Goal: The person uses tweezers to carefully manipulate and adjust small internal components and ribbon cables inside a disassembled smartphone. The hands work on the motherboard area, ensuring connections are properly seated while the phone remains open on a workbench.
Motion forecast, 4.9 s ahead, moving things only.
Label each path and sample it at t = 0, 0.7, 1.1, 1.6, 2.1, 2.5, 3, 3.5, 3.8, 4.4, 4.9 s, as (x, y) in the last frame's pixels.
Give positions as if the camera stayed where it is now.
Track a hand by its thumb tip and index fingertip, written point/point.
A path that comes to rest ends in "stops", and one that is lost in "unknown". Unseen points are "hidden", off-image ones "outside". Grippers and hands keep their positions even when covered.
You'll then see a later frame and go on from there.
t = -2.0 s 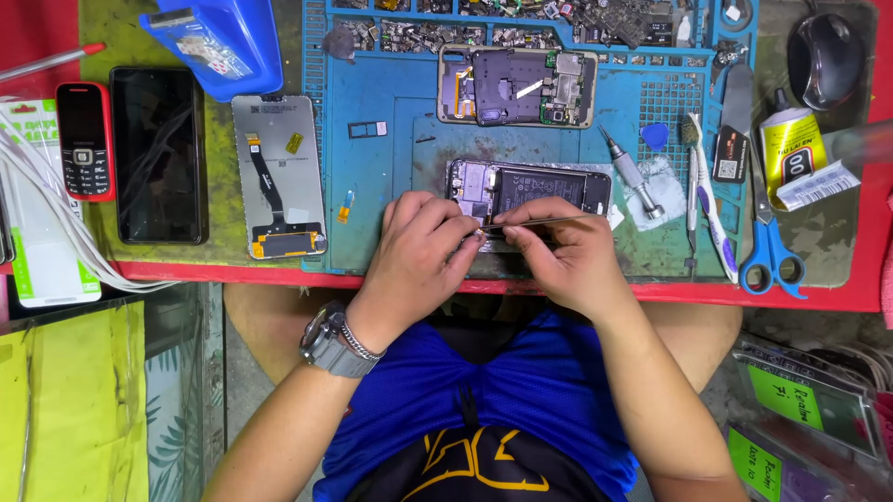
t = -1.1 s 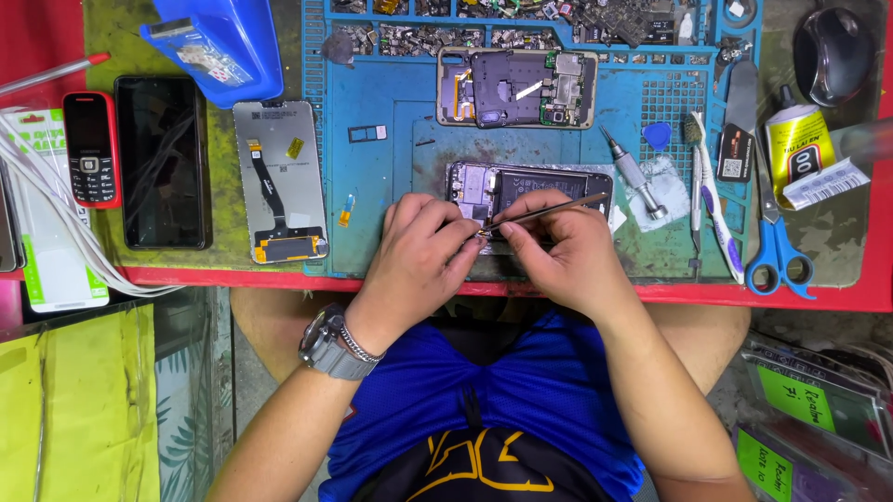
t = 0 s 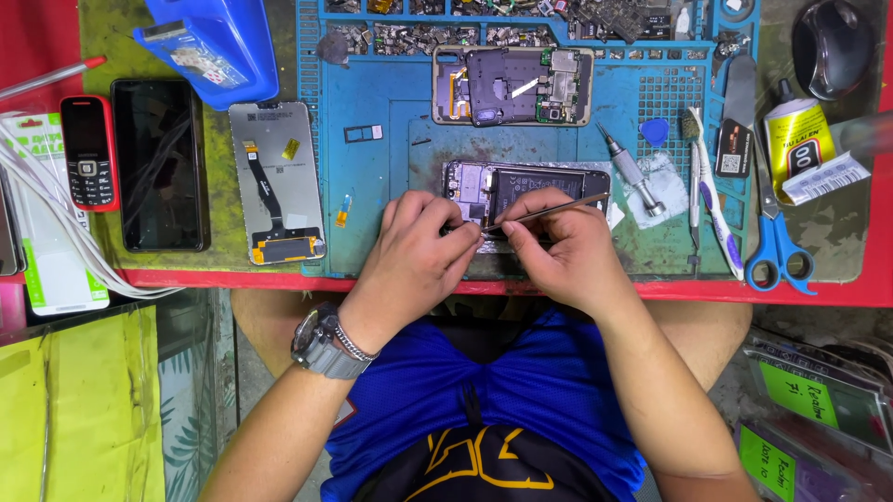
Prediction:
metal tweezers: (547, 212) (549, 213) (563, 213) (572, 219) (565, 228) (562, 234) (561, 233) (565, 236) (574, 234) (569, 239) (570, 258)
right hand: (507, 223)/(507, 218) (509, 224)/(508, 221) (519, 226)/(522, 224) (531, 228)/(535, 224) (524, 231)/(529, 229) (522, 234)/(528, 236) (524, 235)/(531, 232) (527, 236)/(534, 238) (531, 233)/(539, 237) (530, 238)/(539, 240) (524, 248)/(531, 252)

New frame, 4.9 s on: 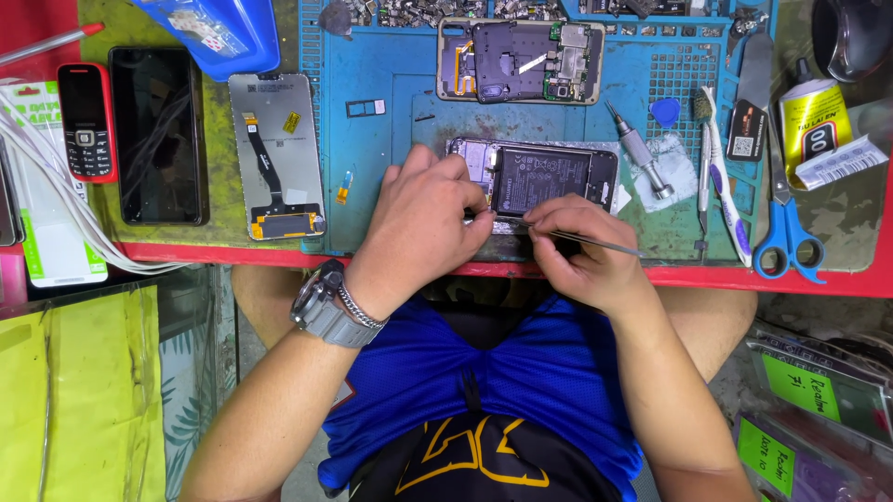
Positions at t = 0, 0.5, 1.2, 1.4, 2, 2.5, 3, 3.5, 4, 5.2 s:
metal tweezers: (575, 237) (578, 240) (575, 247) (583, 238) (582, 236) (581, 230) (580, 227) (591, 230) (583, 222) (584, 216)
open smartphone body with battery: (532, 181) (533, 181) (532, 180) (532, 181) (534, 181) (533, 180) (529, 175) (523, 168) stops
left hand: (486, 218)/(480, 221) (489, 220)/(481, 216) (500, 222)/(480, 218) (501, 220)/(481, 219) (495, 218)/(480, 221) (494, 218)/(479, 221) (484, 216)/(475, 217) (493, 230)/(472, 204) (495, 223)/(470, 199) (491, 220)/(458, 204)
right hand: (528, 226)/(534, 231) (529, 221)/(533, 231) (529, 226)/(531, 236) (534, 220)/(541, 229) (531, 220)/(535, 229) (530, 219)/(538, 226) (539, 224)/(549, 219) (549, 221)/(552, 230) (548, 221)/(550, 226) (543, 217)/(551, 219)

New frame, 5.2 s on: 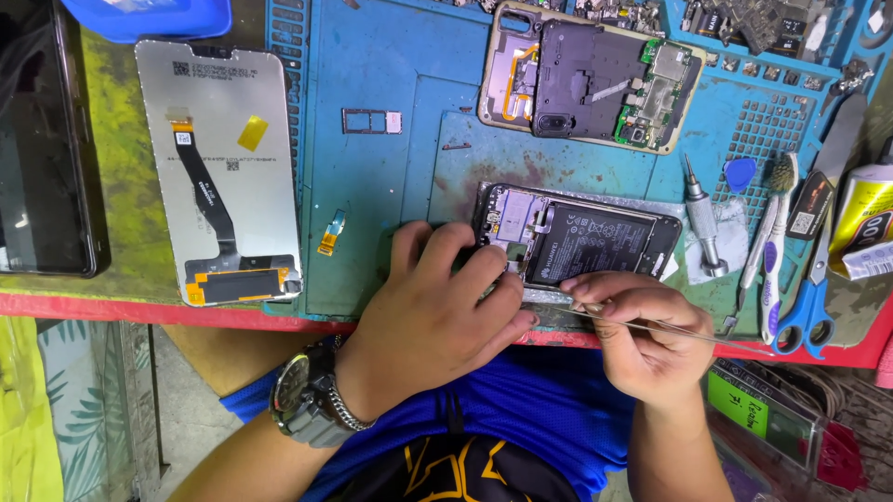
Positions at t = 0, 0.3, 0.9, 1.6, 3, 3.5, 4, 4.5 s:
metal tweezers: (656, 328) (658, 328) (643, 325) (628, 325) (627, 356) (629, 347) (624, 344) (621, 344)
open smartphone body with battery: (578, 243) (579, 243) (577, 242) (580, 253) (595, 273) stops
left hand: (536, 312)/(499, 292) (536, 313)/(500, 292) (535, 312)/(500, 292) (524, 317)/(507, 300) (521, 322)/(515, 312) stops
right hand: (598, 313)/(609, 319) (597, 316)/(605, 319) (596, 312)/(611, 317) (603, 327)/(610, 321) (570, 326)/(576, 330) (568, 320)/(582, 319) stops

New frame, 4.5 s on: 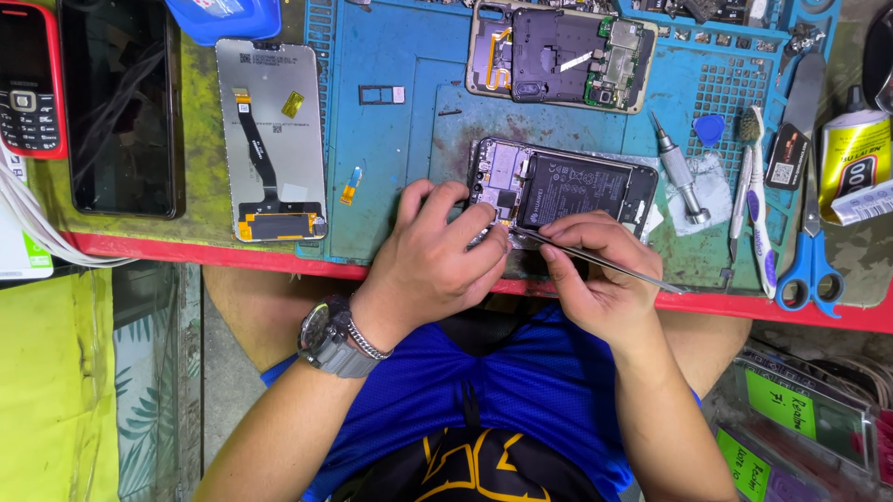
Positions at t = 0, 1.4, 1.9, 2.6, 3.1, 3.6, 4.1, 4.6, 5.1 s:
metal tweezers: (596, 261) (607, 259) (605, 261) (604, 274) (605, 280) (606, 268) (604, 266) (601, 269) (655, 277)
left hand: (506, 244)/(499, 236) (506, 244)/(506, 232) (508, 244)/(506, 231) (507, 242)/(504, 232) (510, 244)/(511, 232) (510, 244)/(510, 235) (509, 244)/(509, 235) (506, 244)/(509, 237) (511, 253)/(516, 242)
right hand: (543, 242)/(558, 243) (552, 237)/(564, 243) (551, 238)/(563, 244) (551, 247)/(556, 252) (553, 245)/(553, 253) (551, 244)/(562, 244) (551, 241)/(558, 244) (551, 242)/(546, 252) (600, 260)/(606, 263)

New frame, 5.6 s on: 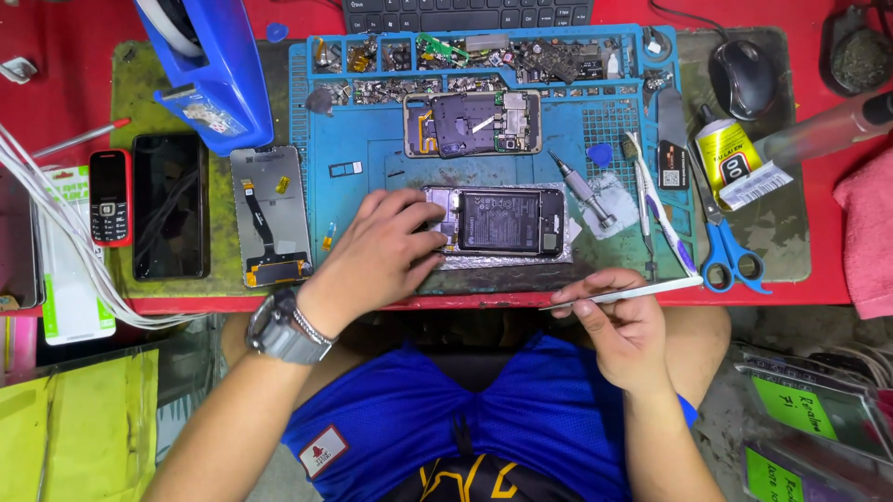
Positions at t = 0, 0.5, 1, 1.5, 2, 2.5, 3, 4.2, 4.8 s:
metal tweezers: (622, 294) (612, 292) (600, 287) (597, 280) (604, 278) (637, 233) (604, 200) stops
open smartphone body with battery: (494, 222) (492, 221) (497, 220) (500, 220) (495, 218) (511, 198) (493, 184) stops
left hand: (438, 256)/(441, 243) (441, 255)/(440, 244) (443, 259)/(442, 252) (440, 252)/(447, 250) (453, 246)/(449, 242) (458, 214)/(461, 208) (453, 200)/(464, 192) (467, 202)/(473, 199) (464, 201)/(469, 197)
right hand: (579, 302)/(588, 284) (567, 301)/(576, 280) (557, 297)/(563, 277) (552, 289)/(559, 271) (555, 288)/(563, 269) (574, 237)/(587, 224) (541, 192)/(558, 183) (542, 196)/(558, 192) (539, 196)/(555, 190)

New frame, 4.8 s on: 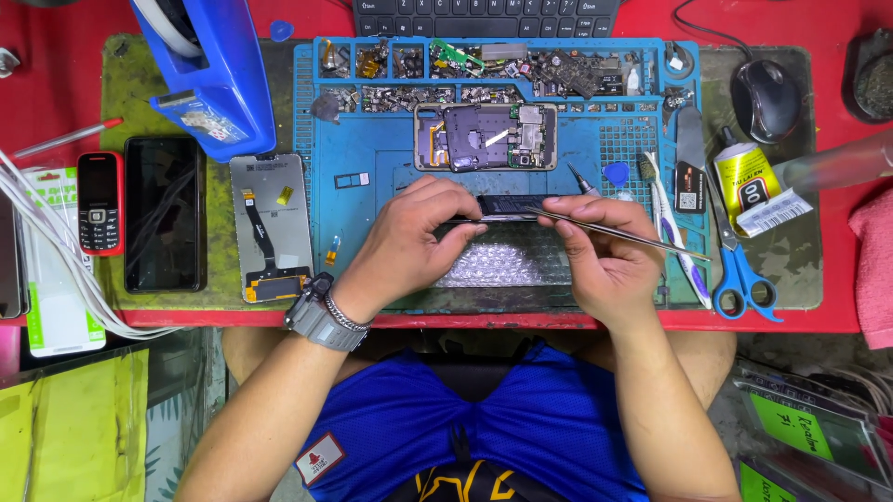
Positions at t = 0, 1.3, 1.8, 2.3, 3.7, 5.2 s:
metal tweezers: (622, 234) hidden (646, 194) (624, 215) stops
open smartphone body with battery: (515, 208) (499, 233) (499, 233) (499, 233) (503, 231) (486, 200)
left hand: (480, 223)/(485, 220) (351, 279)/(356, 262) (396, 191)/(392, 194) (451, 275)/(449, 261) (440, 287)/(446, 241) (457, 220)/(468, 201)
right hand: (560, 222)/(577, 217) (776, 343)/(804, 316) (661, 224)/(664, 198) (492, 276)/(493, 260) (504, 275)/(501, 282) (486, 211)/(485, 216)

